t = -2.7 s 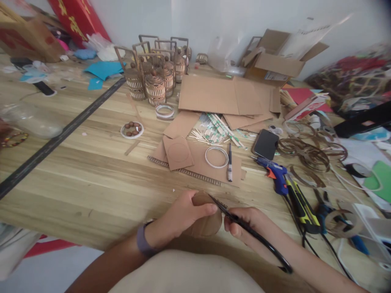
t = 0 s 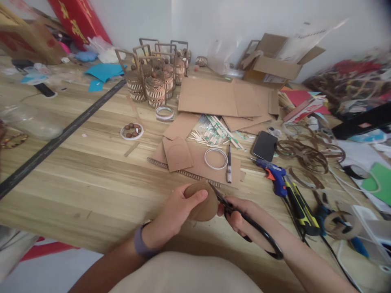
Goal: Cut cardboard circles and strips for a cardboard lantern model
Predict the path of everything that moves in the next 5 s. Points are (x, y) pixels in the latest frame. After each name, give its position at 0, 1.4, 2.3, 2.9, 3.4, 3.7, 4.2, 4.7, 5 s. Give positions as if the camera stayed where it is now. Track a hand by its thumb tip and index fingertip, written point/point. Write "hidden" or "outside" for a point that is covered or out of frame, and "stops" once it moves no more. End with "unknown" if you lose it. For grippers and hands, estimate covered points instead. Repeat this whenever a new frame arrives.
brown cardboard circle: (201, 202) (203, 207) (205, 209) (206, 211) (207, 213) (206, 213) (207, 213) (207, 214) (204, 196)
left hand: (209, 191)/(205, 191) (211, 196)/(210, 193) (213, 199)/(213, 198) (211, 196)/(213, 201) (213, 198)/(213, 201) (213, 199)/(212, 203) (213, 200)/(211, 206) (215, 203)/(214, 207) (210, 193)/(210, 187)
right hand: (231, 215)/(222, 221) (232, 214)/(220, 223) (229, 214)/(231, 226) (233, 220)/(233, 229) (232, 223)/(233, 227) (233, 224)/(232, 229) (231, 220)/(235, 229) (231, 222)/(233, 231) (233, 207)/(224, 220)

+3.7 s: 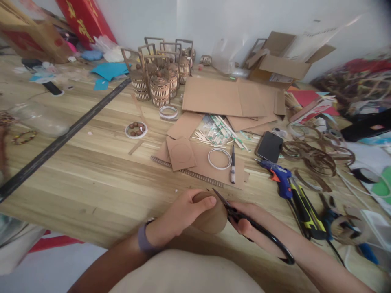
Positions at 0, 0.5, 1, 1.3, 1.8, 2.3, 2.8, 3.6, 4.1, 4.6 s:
black-handled scissors: (244, 219) (243, 220) (244, 220) (240, 214) (234, 214) (234, 215) (237, 217) stops
brown cardboard circle: (210, 212) (210, 213) (210, 214) (208, 196) (203, 198) (204, 199) (205, 201) (207, 204) stops
left hand: (217, 198)/(215, 202) (217, 199)/(214, 205) (219, 202)/(217, 206) (214, 192)/(214, 187) (210, 190)/(211, 186) (210, 190)/(211, 186) (213, 193)/(211, 191) (215, 195)/(213, 192) (214, 196)/(214, 193) (216, 198)/(215, 193)
right hand: (238, 224)/(236, 229) (236, 221)/(239, 229) (235, 222)/(237, 231) (238, 207)/(228, 220) (236, 212)/(227, 223) (231, 210)/(223, 220) (235, 213)/(224, 222) (246, 216)/(230, 226) (242, 218)/(226, 225) (239, 215)/(227, 226)

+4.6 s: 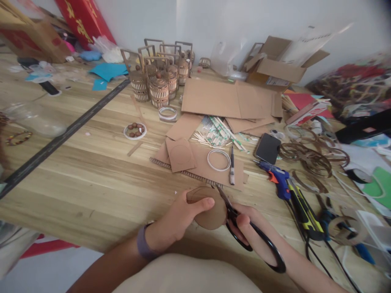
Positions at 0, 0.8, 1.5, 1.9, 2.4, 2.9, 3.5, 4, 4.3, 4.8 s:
black-handled scissors: (239, 221) (230, 216) (236, 219) (236, 219) (236, 219) (238, 219) (239, 221) (240, 222) stops
left hand: (217, 200)/(215, 195) (211, 190)/(208, 185) (214, 196)/(213, 192) (214, 198)/(213, 193) (216, 199)/(215, 196) (216, 198)/(213, 196) (216, 200)/(215, 197) (218, 201)/(218, 201) (218, 202)/(217, 201) (221, 206)/(220, 201)
right hand: (240, 216)/(227, 228) (224, 219)/(219, 221) (232, 216)/(227, 226) (231, 217)/(229, 229) (235, 218)/(226, 229) (235, 222)/(221, 222) (232, 225)/(222, 224) (233, 226)/(228, 230) (234, 223)/(231, 232) (240, 231)/(229, 233)

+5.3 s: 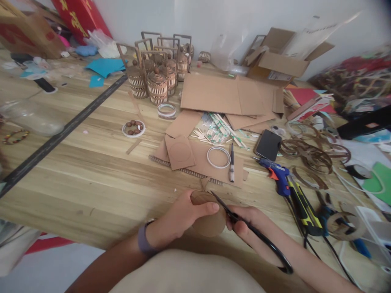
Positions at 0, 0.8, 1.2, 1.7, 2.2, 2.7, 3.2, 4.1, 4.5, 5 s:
black-handled scissors: (242, 222) (231, 216) (234, 216) (234, 217) (235, 216) (233, 218) (232, 217) (235, 220) stops
brown cardboard circle: (209, 213) (200, 195) (203, 200) (204, 200) (204, 200) (201, 202) (201, 203) (203, 206) (204, 207) (203, 203)
left hand: (221, 206)/(222, 202) (212, 188)/(207, 186) (214, 193)/(210, 189) (214, 194)/(211, 190) (214, 193)/(210, 188) (212, 194)/(208, 191) (213, 196)/(211, 191) (216, 200)/(212, 193) (217, 203)/(213, 196) (213, 193)/(209, 188)
right hand: (237, 226)/(235, 234) (219, 217)/(218, 219) (227, 218)/(218, 217) (228, 215)/(222, 221) (227, 214)/(224, 222) (225, 223)/(218, 222) (226, 217)/(222, 223) (222, 223)/(226, 228) (221, 223)/(228, 228) (219, 221)/(224, 224)

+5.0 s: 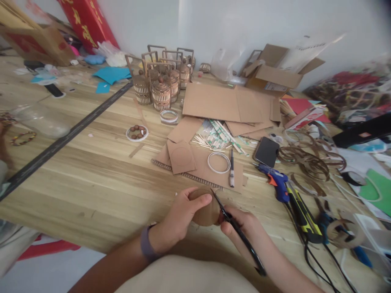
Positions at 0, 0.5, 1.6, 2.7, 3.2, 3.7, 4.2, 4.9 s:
left hand: (213, 196)/(209, 192) (215, 199)/(209, 196) (217, 204)/(214, 205) (214, 199)/(210, 197) (214, 201)/(208, 195) (215, 204)/(212, 201) (216, 207)/(213, 206) (218, 201)/(212, 195)

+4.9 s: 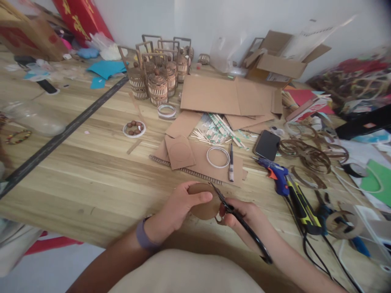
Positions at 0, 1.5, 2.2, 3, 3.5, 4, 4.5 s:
black-handled scissors: (235, 214) (237, 220) (237, 222) (236, 225) (263, 209) (233, 224) (248, 212)
brown cardboard circle: (203, 201) (204, 209) (204, 213) (203, 217) (197, 194) (188, 187) (187, 188)
left hand: (216, 196)/(210, 189) (218, 203)/(216, 201) (218, 210)/(216, 207) (220, 215)/(216, 210) (206, 186)/(200, 179) (190, 179)/(188, 174) (186, 188)/(182, 178)
right hand: (223, 217)/(224, 221) (225, 222)/(224, 227) (227, 227)/(229, 231) (217, 225)/(233, 235) (246, 198)/(240, 202) (223, 215)/(223, 206) (248, 206)/(243, 200)

